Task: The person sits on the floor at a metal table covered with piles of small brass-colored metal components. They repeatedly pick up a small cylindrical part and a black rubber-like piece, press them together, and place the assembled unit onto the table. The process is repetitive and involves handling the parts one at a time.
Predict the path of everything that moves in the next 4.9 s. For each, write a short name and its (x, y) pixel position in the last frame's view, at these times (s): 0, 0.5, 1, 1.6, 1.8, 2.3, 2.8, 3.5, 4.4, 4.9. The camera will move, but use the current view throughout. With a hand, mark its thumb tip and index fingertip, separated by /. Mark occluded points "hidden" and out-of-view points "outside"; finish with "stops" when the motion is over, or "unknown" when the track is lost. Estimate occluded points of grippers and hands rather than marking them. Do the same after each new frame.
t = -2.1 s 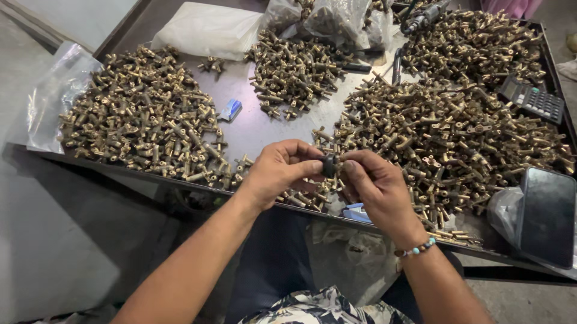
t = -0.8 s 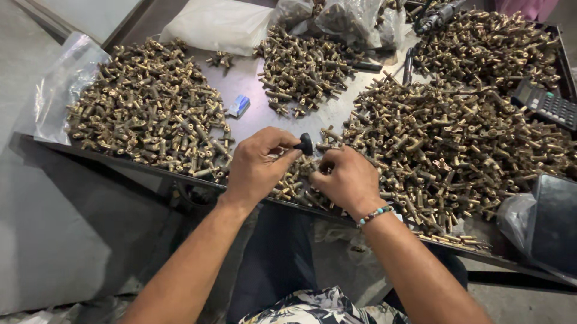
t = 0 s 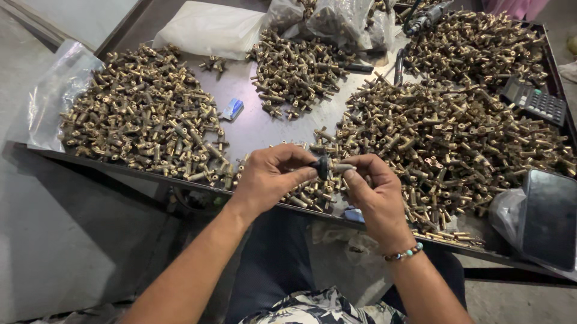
black round knob tool: (322, 167) (328, 174) (309, 153) (300, 148) (312, 151) (315, 154) (315, 166) (325, 154) (305, 170) (297, 169)
brass cross-shaped fitting: (339, 167) (345, 171) (351, 127) hidden hidden hidden hidden hidden hidden hidden
brass cross-shaped fitting: hidden hidden hidden (322, 135) (331, 156) (337, 160) (328, 164) (362, 162) hidden hidden
left hand: (312, 174)/(314, 163) (317, 182)/(317, 171) (304, 163)/(300, 152) (295, 157)/(291, 146) (304, 158)/(303, 146) (306, 161)/(306, 150) (306, 161)/(310, 153) (316, 163)/(316, 155) (298, 178)/(296, 167) (289, 177)/(288, 166)
right hand: (347, 172)/(343, 165) (354, 173)/(349, 170) (355, 121)/(351, 127) (329, 149)/(330, 140) (338, 167)/(335, 160) (343, 172)/(340, 163) (337, 177)/(336, 163) (375, 161)/(369, 165) (350, 120)/(338, 117) (312, 113)/(313, 101)

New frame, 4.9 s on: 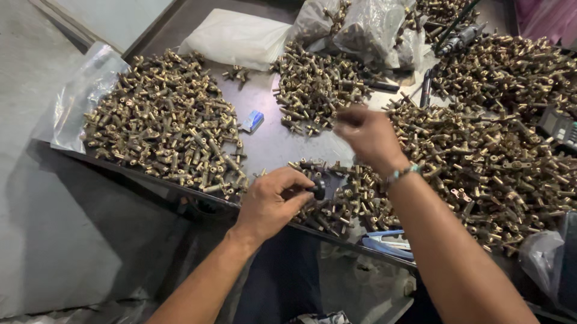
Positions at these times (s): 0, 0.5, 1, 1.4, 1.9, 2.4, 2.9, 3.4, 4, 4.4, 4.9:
black round knob tool: (317, 188) (321, 185) (338, 189) (345, 197) (346, 204) (293, 165) (302, 178) (306, 175) (328, 185) (327, 195) (342, 184)
brass cross-shaped fitting: hidden (348, 154) (362, 186) (362, 197) (362, 204) hidden hidden hidden hidden hidden hidden
brass cross-shaped fitting: hidden hidden hidden hidden hidden hidden (331, 158) (330, 150) (343, 184) (341, 194) (360, 180)
left hand: (309, 196)/(308, 184) (313, 194)/(311, 184) (328, 197)/(328, 186) (330, 204)/(335, 193) (331, 209)/(334, 199) (286, 177)/(281, 167) (295, 187)/(293, 176) (297, 182)/(295, 172) (317, 190)/(320, 178) (318, 193)/(321, 189) (330, 191)/(332, 183)
right hand: (335, 129)/(337, 116) (343, 164)/(345, 154) (373, 189)/(371, 184) (363, 204)/(362, 194) (364, 205)/(359, 198) (347, 165)/(345, 160) (330, 168)/(340, 155) (329, 159)/(333, 154) (348, 194)/(345, 184) (351, 200)/(345, 190) (372, 178)/(366, 182)

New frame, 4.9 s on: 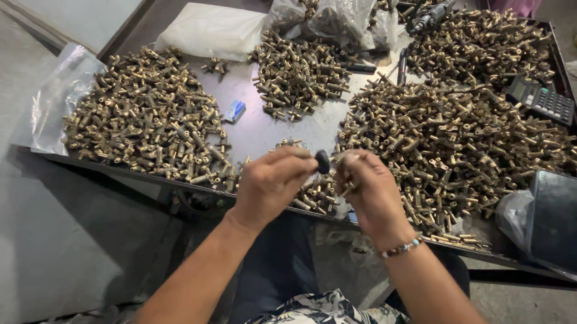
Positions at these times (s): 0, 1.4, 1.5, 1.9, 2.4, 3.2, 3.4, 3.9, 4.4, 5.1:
black round knob tool: (322, 162) (318, 158) (319, 161) (315, 175) (330, 177) (295, 167) (289, 169) (288, 163) (308, 166) (317, 172)
brass cross-shaped fitting: hidden (332, 163) (333, 165) (329, 173) (345, 175) hidden hidden hidden hidden hidden
brass cross-shaped fitting: hidden hidden hidden hidden hidden hidden (293, 140) (321, 134) (328, 165) (336, 170)
left hand: (311, 170)/(312, 161) (309, 165)/(309, 155) (309, 168)/(309, 158) (306, 176)/(310, 171) (319, 186)/(322, 176) (285, 178)/(282, 168) (281, 177)/(278, 168) (283, 172)/(277, 164) (300, 173)/(300, 164) (311, 176)/(313, 165)
right hand: (352, 156)/(347, 160) (343, 168)/(335, 165) (342, 170)/(335, 167) (335, 182)/(331, 169) (353, 169)/(346, 175) (282, 134)/(280, 125) (292, 149)/(288, 143) (316, 141)/(313, 137) (333, 166)/(328, 159) (336, 178)/(338, 167)

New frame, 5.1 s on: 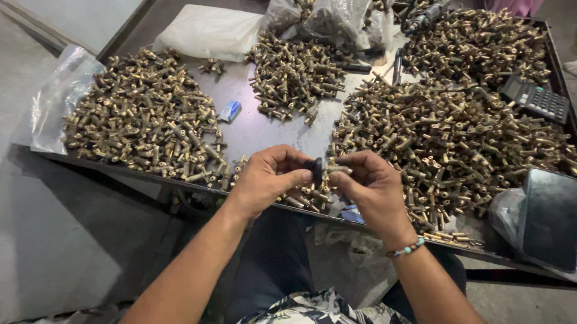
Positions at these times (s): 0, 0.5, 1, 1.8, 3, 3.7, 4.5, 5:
black round knob tool: (316, 171) (298, 143) (280, 141) (312, 159) (325, 178) (327, 181) (331, 181) (301, 148)
brass cross-shaped fitting: (334, 169) (366, 146) hidden hidden hidden hidden hidden hidden
brass cross-shaped fitting: hidden hidden hidden (327, 161) (340, 177) (340, 179) (346, 179) hidden
left hand: (310, 175)/(312, 164) (291, 150)/(288, 142) (271, 149)/(266, 141) (302, 167)/(301, 155) (314, 184)/(317, 174) (313, 186)/(317, 174) (317, 188)/(321, 178) (297, 153)/(291, 145)
right hand: (335, 177)/(337, 166) (379, 140)/(374, 142) (276, 153)/(281, 141) (335, 165)/(324, 168) (347, 169)/(344, 193) (345, 178)/(344, 180) (351, 177)/(347, 191) (347, 156)/(347, 161)

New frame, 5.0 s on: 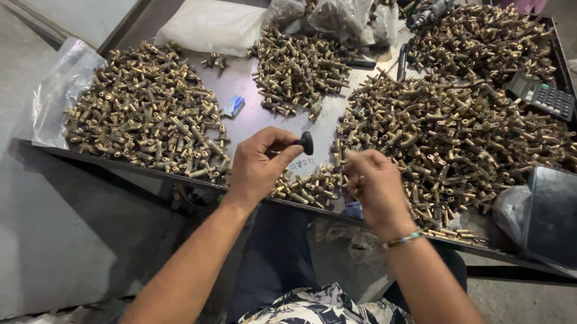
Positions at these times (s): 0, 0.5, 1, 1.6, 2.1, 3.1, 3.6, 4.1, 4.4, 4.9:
black round knob tool: (306, 143) (295, 144) (316, 159) (323, 178) (336, 172) (305, 164) (298, 157) (317, 160) (321, 168) (319, 172)
brass cross-shaped fitting: hidden hidden (333, 162) (338, 177) (350, 169) hidden hidden hidden hidden hidden
brass cross-shaped fitting: hidden hidden hidden hidden hidden hidden (325, 144) (335, 161) (337, 169) (330, 172)
left hand: (301, 148)/(296, 140) (290, 149)/(284, 143) (308, 163)/(308, 155) (314, 174)/(317, 170) (322, 182)/(326, 172) (296, 173)/(294, 162) (289, 165)/(285, 156) (308, 166)/(308, 157) (311, 171)/(312, 162) (311, 174)/(314, 166)
right hand: (351, 152)/(351, 157) (295, 169)/(299, 163) (342, 170)/(337, 169) (338, 186)/(339, 175) (357, 163)/(354, 179) (326, 156)/(335, 150) (323, 156)/(332, 144) (347, 162)/(340, 171) (345, 167)/(338, 178) (336, 174)/(331, 176)

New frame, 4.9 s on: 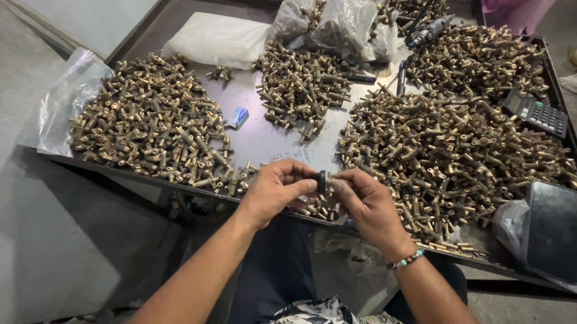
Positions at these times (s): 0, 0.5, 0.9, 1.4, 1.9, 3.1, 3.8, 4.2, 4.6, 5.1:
black round knob tool: (321, 182) (306, 161) (288, 153) (298, 163) (314, 167) (318, 175) (274, 150) (275, 152) (266, 120) (305, 129)
brass cross-shaped fitting: (332, 182) (335, 154) hidden hidden hidden hidden hidden hidden hidden hidden
brass cross-shaped fitting: hidden hidden hidden hidden (332, 167) (332, 176) (276, 140) (248, 122) hidden hidden
brass cross-shaped fitting: hidden hidden hidden hidden hidden hidden hidden hidden (302, 175) (333, 163)
left hand: (313, 183)/(316, 176) (298, 166)/(296, 158) (282, 162)/(278, 154) (293, 171)/(289, 163) (307, 174)/(306, 162) (309, 182)/(309, 171) (268, 157)/(264, 151) (267, 160)/(264, 152) (263, 125)/(257, 120) (295, 138)/(294, 130)
right hand: (337, 184)/(332, 186) (344, 145)/(336, 165) (309, 169)/(316, 159) (314, 167)/(325, 163) (341, 170)/(336, 163) (339, 173)/(333, 174) (294, 191)/(284, 181) (292, 193)/(290, 182) (307, 182)/(313, 176) (339, 167)/(342, 159)

